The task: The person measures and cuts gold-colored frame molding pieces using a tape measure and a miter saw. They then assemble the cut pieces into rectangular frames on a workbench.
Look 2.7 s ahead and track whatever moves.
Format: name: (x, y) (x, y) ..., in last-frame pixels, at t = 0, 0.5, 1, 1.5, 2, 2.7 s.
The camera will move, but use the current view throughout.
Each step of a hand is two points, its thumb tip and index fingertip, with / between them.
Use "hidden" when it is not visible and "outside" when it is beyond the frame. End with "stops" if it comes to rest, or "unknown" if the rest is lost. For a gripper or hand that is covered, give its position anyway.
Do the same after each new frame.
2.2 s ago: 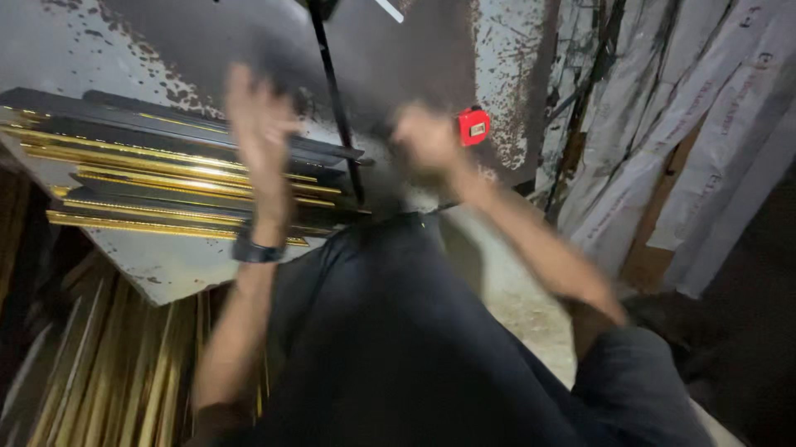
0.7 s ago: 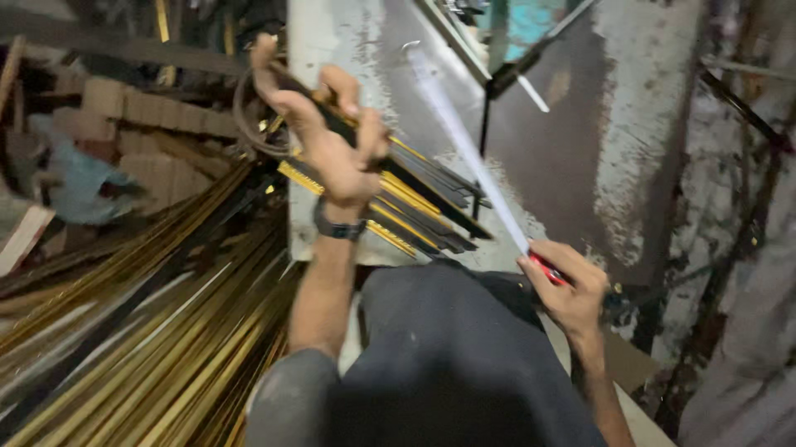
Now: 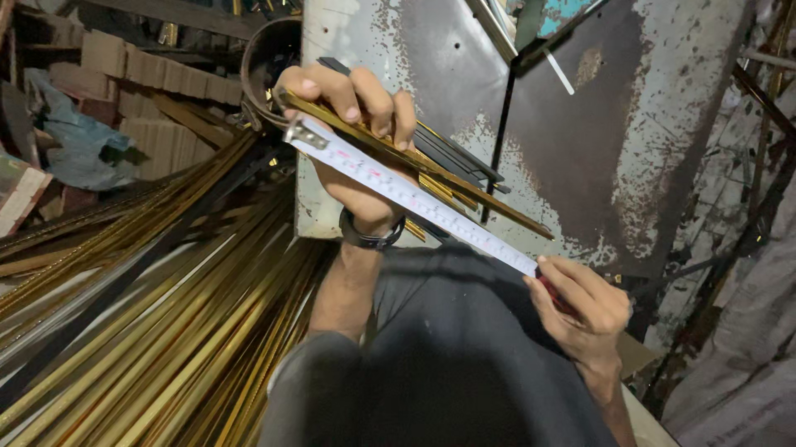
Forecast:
red tape measure: (555, 292) (569, 306) (660, 320) (673, 319) (656, 322) (573, 235)
gold molding piece with black back: (417, 163) (368, 171) (352, 186) (347, 191) (352, 191) (446, 156)
left hand: (282, 123)/(324, 105) (233, 149)/(282, 127) (256, 141)/(260, 121) (254, 131)/(258, 128) (265, 121)/(269, 132) (387, 119)/(405, 107)
right hand: (530, 273)/(540, 257) (527, 287)/(545, 272) (588, 298)/(611, 297) (586, 288)/(609, 286) (587, 299)/(604, 296) (539, 234)/(561, 243)

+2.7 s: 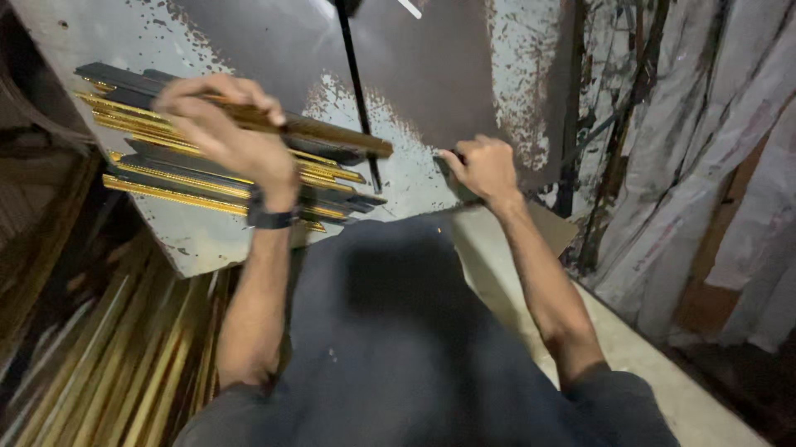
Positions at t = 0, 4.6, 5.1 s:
red tape measure: (463, 158) (441, 151) (441, 151)

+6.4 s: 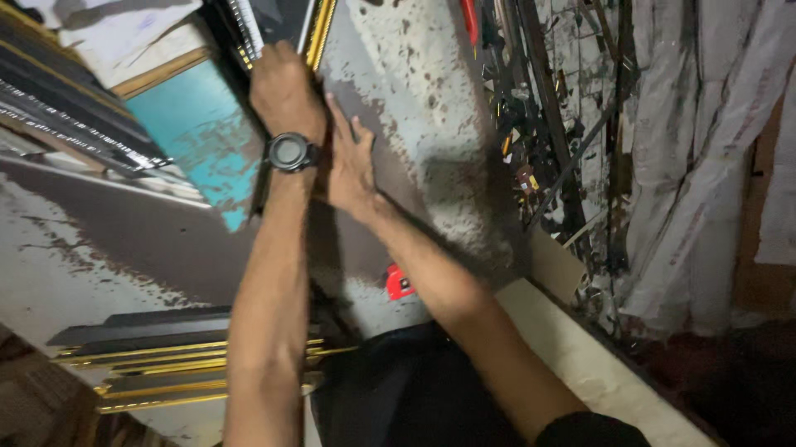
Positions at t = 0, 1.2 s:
gold molding piece with black back: (315, 52) (304, 74)
left hand: (308, 62)/(291, 47) (298, 81)/(288, 68)
right hand: (302, 168)/(311, 113) (378, 21)/outside

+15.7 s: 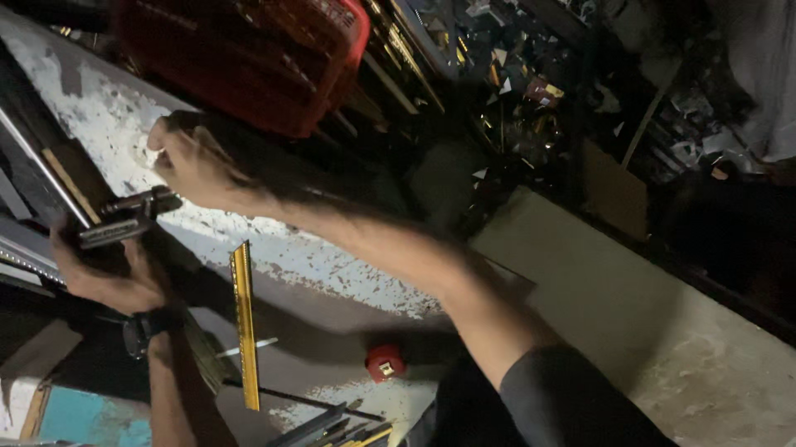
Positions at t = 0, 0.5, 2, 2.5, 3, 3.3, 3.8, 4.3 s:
metal C-clamp: (127, 219) (125, 220) (133, 212) (142, 212) (143, 202) (137, 197) (140, 201) (142, 215)
left hand: (138, 232)/(70, 218) (135, 233)/(76, 212) (135, 221)/(89, 215) (138, 217)/(93, 212) (139, 209)/(93, 202) (135, 205)/(90, 198) (138, 207)/(90, 199) (138, 216)/(93, 216)
right hand: (171, 167)/(161, 144) (183, 223)/(164, 200) (151, 160)/(150, 140) (65, 129)/outside (95, 87)/(40, 44) (141, 106)/(131, 94) (213, 170)/(205, 180) (213, 248)/(220, 233)

